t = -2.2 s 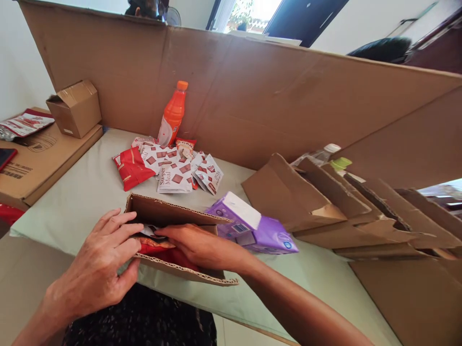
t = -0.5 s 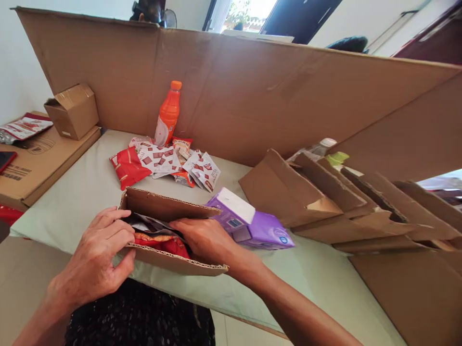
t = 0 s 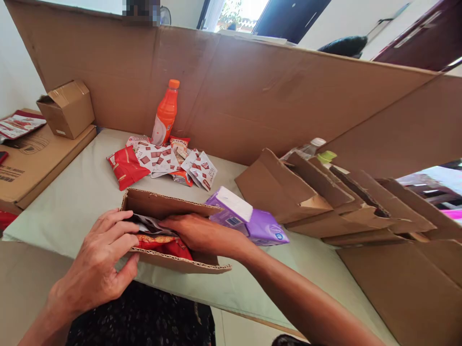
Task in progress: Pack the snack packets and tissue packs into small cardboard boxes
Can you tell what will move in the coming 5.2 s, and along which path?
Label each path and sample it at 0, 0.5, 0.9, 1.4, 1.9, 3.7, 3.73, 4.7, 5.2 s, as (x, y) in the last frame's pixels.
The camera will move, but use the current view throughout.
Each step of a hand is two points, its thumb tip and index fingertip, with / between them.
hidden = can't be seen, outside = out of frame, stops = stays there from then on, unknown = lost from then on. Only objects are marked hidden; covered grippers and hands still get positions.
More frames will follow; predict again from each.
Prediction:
small cardboard box: (173, 232) (185, 224) (191, 223) (191, 210) (155, 229) (88, 115) stops
small cardboard box: (276, 189) (276, 189) (276, 189) (276, 189) (276, 189) (276, 189) (276, 189) (220, 195) (176, 199)
left hand: (132, 247)/(142, 246) (129, 244)/(134, 222) (125, 233)/(126, 207) (128, 233)/(141, 222) (120, 254)/(133, 230) (89, 197)/(83, 174) (95, 200)/(92, 181) (141, 229)/(144, 217) (131, 233)/(110, 202)

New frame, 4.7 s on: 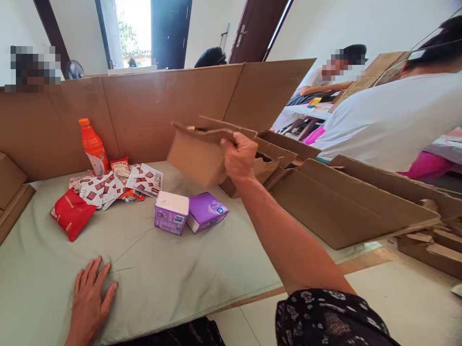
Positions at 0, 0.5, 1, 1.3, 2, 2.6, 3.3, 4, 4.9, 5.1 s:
small cardboard box: (144, 216) (103, 245) (115, 269) (130, 275) (133, 280) (115, 291) (109, 284) (110, 299) (109, 290) (122, 306)
red snack bag: (73, 213) (73, 213) (73, 213) (73, 213) (73, 213) (73, 213) (101, 218) (128, 220) (105, 253) (93, 270)
left hand: (109, 282)/(109, 265) (85, 302)/(49, 278) (80, 301)/(59, 272) (81, 324)/(93, 319) (85, 319)/(101, 298) (67, 342)/(82, 315) outside/(60, 307) outside/(33, 312) (45, 339)/(54, 307) (48, 339)/(62, 317)

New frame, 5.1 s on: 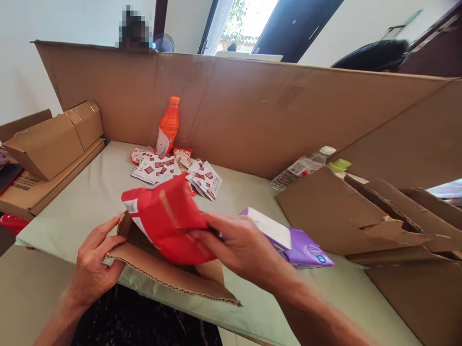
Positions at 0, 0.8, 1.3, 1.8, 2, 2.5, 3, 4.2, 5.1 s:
small cardboard box: (170, 261) (168, 243) (174, 244) (174, 241) (170, 242) (171, 246) (171, 246) (173, 248) (173, 249)
red snack bag: (172, 221) (163, 234) (166, 246) (152, 247) (153, 243) (163, 248) stops
white Super Meal packet: (205, 179) (205, 179) (205, 179) (205, 179) (205, 179) (201, 173) (188, 188) hidden (154, 230)
left hand: (113, 249)/(126, 241) (118, 243)/(126, 240) (122, 245)/(130, 243) (119, 244)/(137, 234) (123, 247)/(146, 231) (132, 245)/(145, 235) (133, 249)/(142, 237) (125, 255)/(139, 242) (127, 256)/(142, 242)
right hand: (194, 228)/(196, 239) (191, 241)/(190, 250) (185, 241)/(186, 251) (173, 249)/(168, 249) (178, 253)/(170, 255) (202, 184)/(205, 177) (192, 186)/(195, 190) unknown

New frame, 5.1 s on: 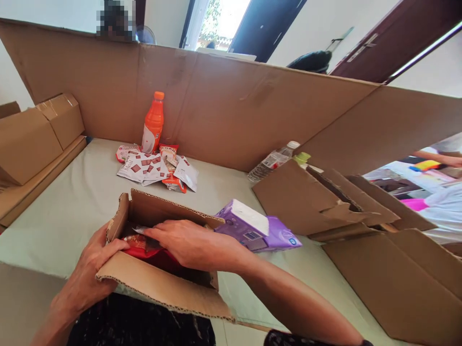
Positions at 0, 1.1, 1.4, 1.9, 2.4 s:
white Super Meal packet: (144, 235) (162, 237) stops
white Super Meal packet: (186, 173) (183, 169) (217, 144) (177, 211) (155, 226)
right hand: (165, 240)/(146, 238) (188, 171)/(188, 169) (230, 168)/(220, 157) (218, 221)/(189, 212) (188, 236)/(168, 231)

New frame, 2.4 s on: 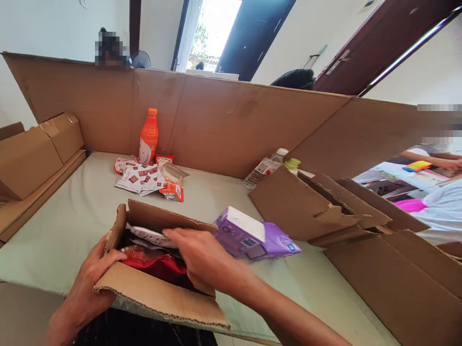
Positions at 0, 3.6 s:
white Super Meal packet: (153, 236) (159, 244)
white Super Meal packet: (140, 178) (126, 192)
left hand: (113, 279)/(130, 261) (125, 265)/(130, 262)
right hand: (186, 246)/(166, 241) (131, 196)/(129, 193)

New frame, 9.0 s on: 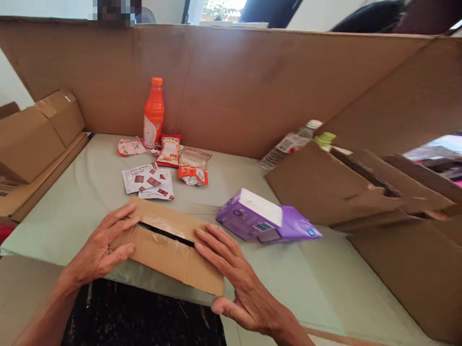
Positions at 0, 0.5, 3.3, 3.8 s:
small cardboard box: (167, 245) (95, 254) hidden hidden
purple tissue pack: (250, 215) (250, 215) (249, 199) (242, 195)
left hand: (132, 240)/(143, 217) (51, 296)/(60, 262) unknown
right hand: (212, 309)/(196, 243) (140, 272)/(120, 240) (256, 205)/(257, 180) (311, 164)/(328, 145)

